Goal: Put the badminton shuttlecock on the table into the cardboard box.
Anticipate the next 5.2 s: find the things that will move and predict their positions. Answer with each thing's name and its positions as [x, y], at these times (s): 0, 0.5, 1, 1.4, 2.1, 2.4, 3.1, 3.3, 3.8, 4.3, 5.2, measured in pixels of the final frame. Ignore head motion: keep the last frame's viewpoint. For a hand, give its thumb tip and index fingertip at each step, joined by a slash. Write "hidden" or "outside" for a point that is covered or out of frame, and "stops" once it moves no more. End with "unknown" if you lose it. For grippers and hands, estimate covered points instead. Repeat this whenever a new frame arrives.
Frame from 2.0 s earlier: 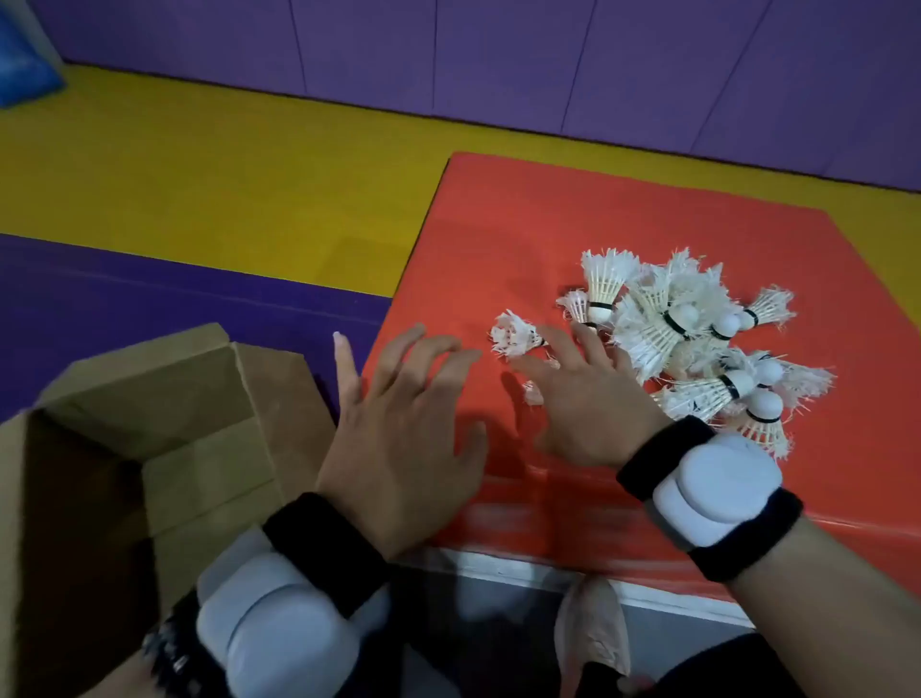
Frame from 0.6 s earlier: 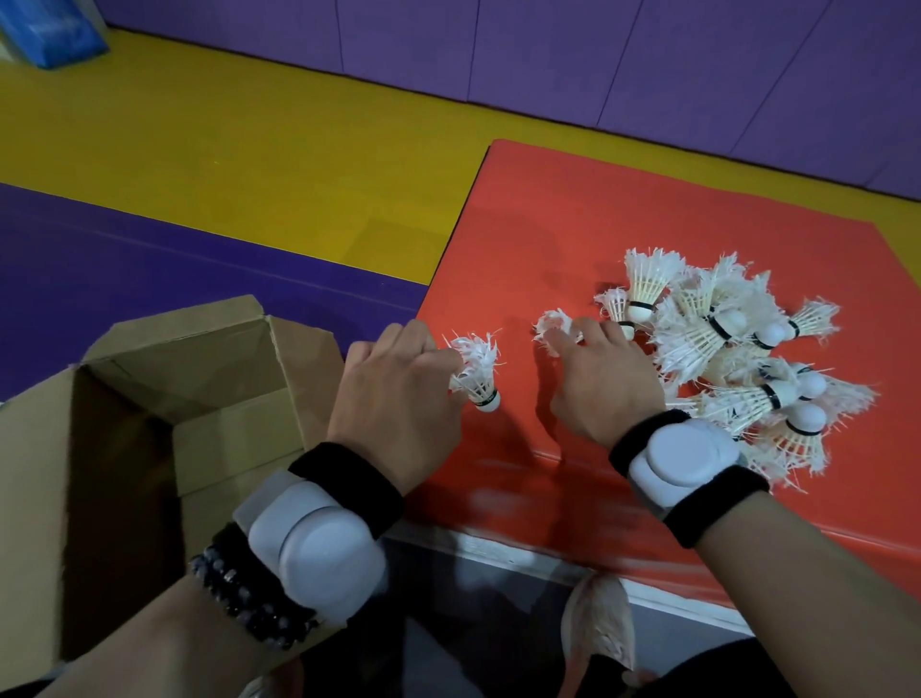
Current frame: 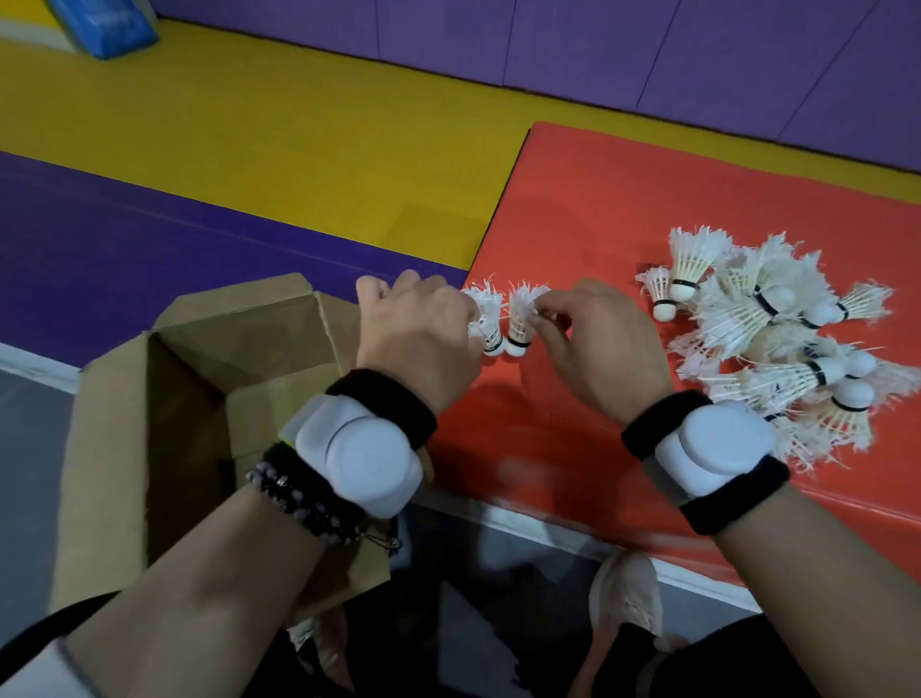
white feather shuttlecock: [486, 319] [358, 351] [270, 488] hidden hidden hidden hidden hidden hidden hidden hidden
white feather shuttlecock: [521, 318] [398, 351] [306, 504] stops
white feather shuttlecock: [743, 319] [743, 319] [743, 319] [743, 319] [743, 319] [728, 318] [695, 314] [678, 295] [590, 301] [542, 324] [458, 332]
white shuttlecock with green sticker: hidden hidden hidden hidden hidden [698, 351] [698, 351] [698, 351] [698, 351] [585, 345] [512, 354]
left hand: [475, 327]/[462, 326] [344, 349]/[331, 340] [291, 384]/[272, 348] [379, 372]/[360, 329] [561, 404]/[556, 336] [588, 407]/[585, 344] [612, 390]/[600, 304] [606, 354]/[589, 307] [597, 311]/[571, 301] [545, 328]/[527, 313] [441, 327]/[434, 315]
right hand: [534, 317]/[541, 328] [421, 337]/[428, 345] [348, 397]/[322, 371] [405, 387]/[409, 318] [637, 360]/[652, 305] [690, 377]/[706, 288] [747, 329]/[738, 292] [718, 307]/[716, 278] [620, 316]/[622, 289] [597, 364]/[574, 316] [533, 337]/[545, 342]

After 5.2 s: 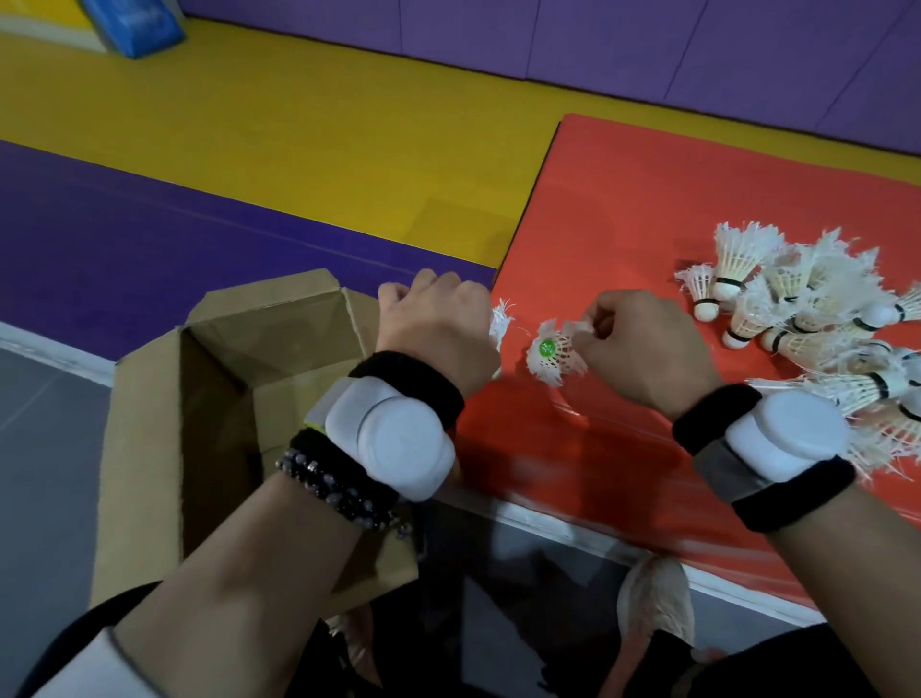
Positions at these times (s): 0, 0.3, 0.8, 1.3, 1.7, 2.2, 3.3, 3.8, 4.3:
white feather shuttlecock: [498, 330] [403, 362] [308, 456] stops
white shuttlecock with green sticker: [553, 353] [472, 367] [340, 462] stops
white feather shuttlecock: hidden hidden hidden hidden hidden [779, 400] [685, 376] [653, 374] [626, 360]
frayed white shuttlecock: hidden hidden hidden hidden hidden hidden hidden [681, 378] [646, 389]
left hand: [487, 325]/[479, 312] [393, 351]/[379, 338] [289, 367]/[288, 358] [418, 364]/[408, 356] [541, 373]/[529, 364] [617, 375]/[614, 369] [633, 406]/[640, 371] [653, 417]/[648, 368] [626, 375]/[613, 370]
right hand: [581, 336]/[592, 341] [490, 360]/[505, 371] [375, 385]/[380, 374] [492, 388]/[497, 315] [633, 388]/[646, 322] [784, 395]/[760, 355] [731, 392]/[710, 359] [685, 393]/[678, 355] [655, 399]/[643, 372]

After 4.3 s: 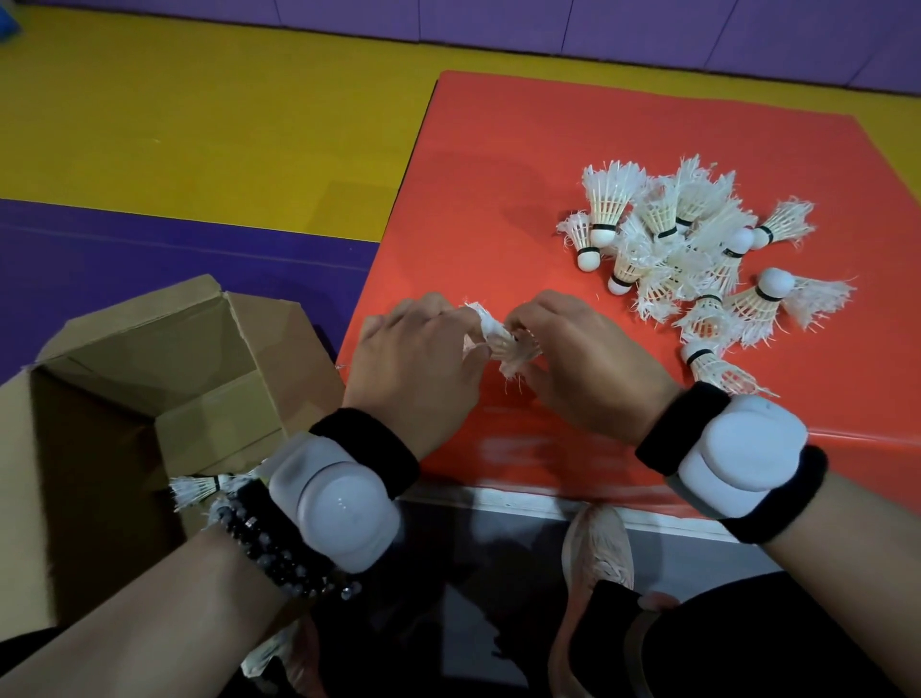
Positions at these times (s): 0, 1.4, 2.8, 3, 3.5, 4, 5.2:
white feather shuttlecock: [485, 327] [145, 407] hidden hidden hidden hidden hidden
frayed white shuttlecock: [518, 353] [216, 368] hidden hidden hidden hidden hidden
tattered white shuttlecock: [717, 370] [717, 370] [717, 370] [717, 370] [717, 370] [693, 379] [605, 391]
left hand: [486, 343]/[476, 340] [130, 369]/[111, 373] [423, 336]/[413, 325] [479, 351]/[470, 338] [523, 362]/[518, 345] [563, 373]/[565, 359] [612, 398]/[600, 384]
right hand: [528, 362]/[513, 336] [222, 366]/[243, 353] [485, 350]/[478, 295] [536, 357]/[532, 297] [658, 352]/[684, 325] [682, 360]/[701, 341] [631, 319]/[632, 305]

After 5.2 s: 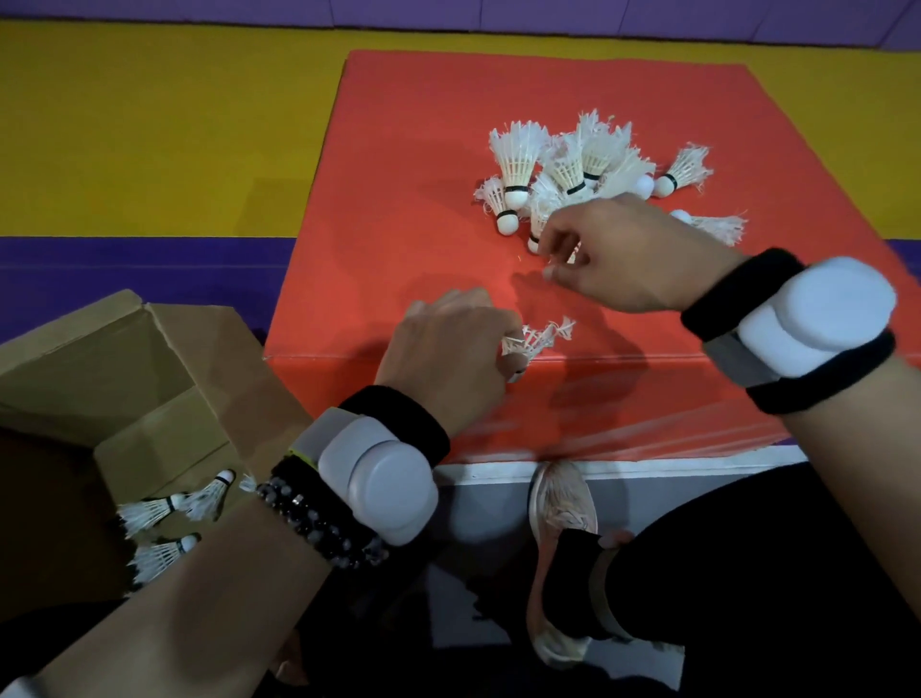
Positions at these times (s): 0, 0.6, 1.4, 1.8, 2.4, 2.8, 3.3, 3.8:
tattered white shuttlecock: [531, 345] [568, 332] [616, 396] [620, 408] [630, 413] [608, 400] [584, 323] [185, 41]
tattered white shuttlecock: hidden hidden [730, 649] [712, 628] [688, 602] [715, 552] [785, 422] hidden
left hand: [529, 347]/[518, 336] [575, 341]/[558, 332] [632, 414]/[619, 400] [634, 425]/[625, 411] [651, 428]/[639, 412] [621, 413]/[620, 409] [601, 337]/[574, 323] unknown
right hand: [539, 270]/[541, 258] [712, 335]/[716, 294] [712, 578]/[713, 545] [697, 598]/[709, 584] [678, 615]/[686, 596] [690, 565]/[693, 549] [764, 411]/[740, 372] outside

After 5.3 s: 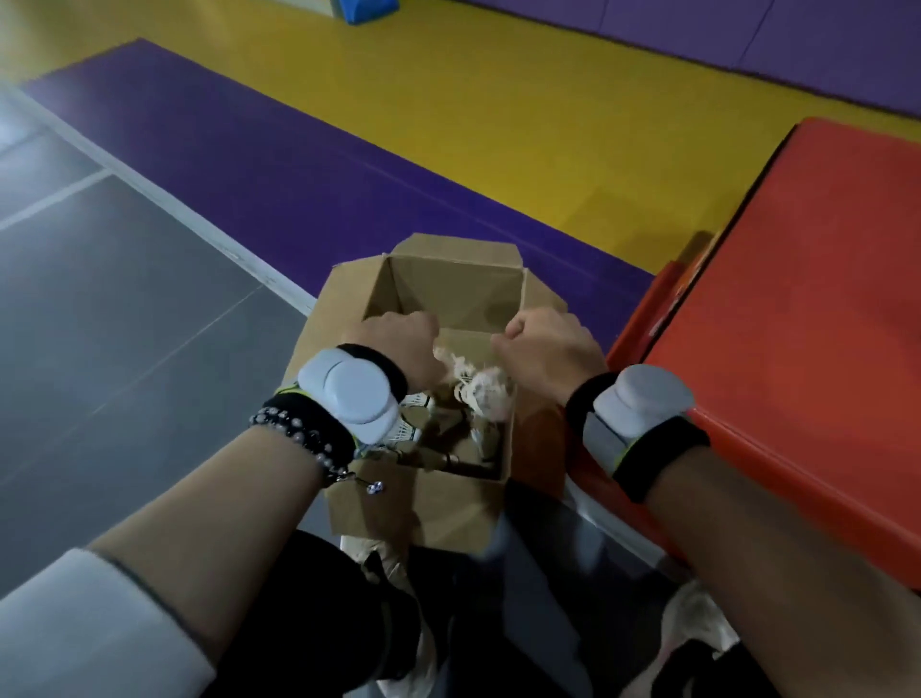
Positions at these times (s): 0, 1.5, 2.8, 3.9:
left hand: [446, 365]/[435, 338] [500, 388]/[496, 360] [818, 472]/[903, 348] [807, 423]/[839, 341]
right hand: [502, 337]/[508, 355] [557, 427]/[583, 415] [876, 497]/outside outside

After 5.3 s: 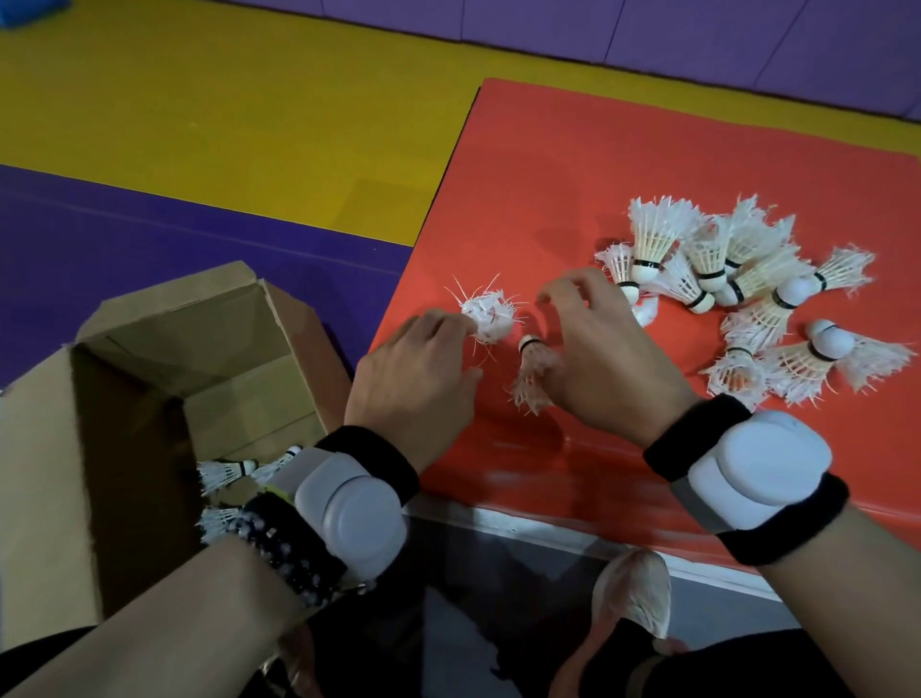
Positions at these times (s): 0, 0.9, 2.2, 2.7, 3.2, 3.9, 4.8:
frayed white shuttlecock: [486, 315] [351, 328] hidden hidden hidden hidden hidden
frayed white shuttlecock: [534, 374] [426, 345] hidden hidden hidden hidden hidden
white feather shuttlecock: hidden hidden hidden [672, 365] [597, 371] [571, 379] [369, 340]
white shuttlecock with blue sticker: hidden hidden hidden [746, 338] [640, 384] [622, 374] [438, 333]
left hand: [479, 366]/[475, 324] [324, 308]/[328, 319] [460, 400]/[457, 363] [546, 413]/[555, 364] [562, 419]/[577, 343] [542, 400]/[586, 356] [373, 328]/[360, 322]
right hand: [553, 363]/[543, 299] [455, 334]/[470, 350] [584, 377]/[608, 325] [687, 409]/[690, 322] [637, 377]/[613, 347] [635, 356]/[644, 355] [452, 319]/[466, 324]

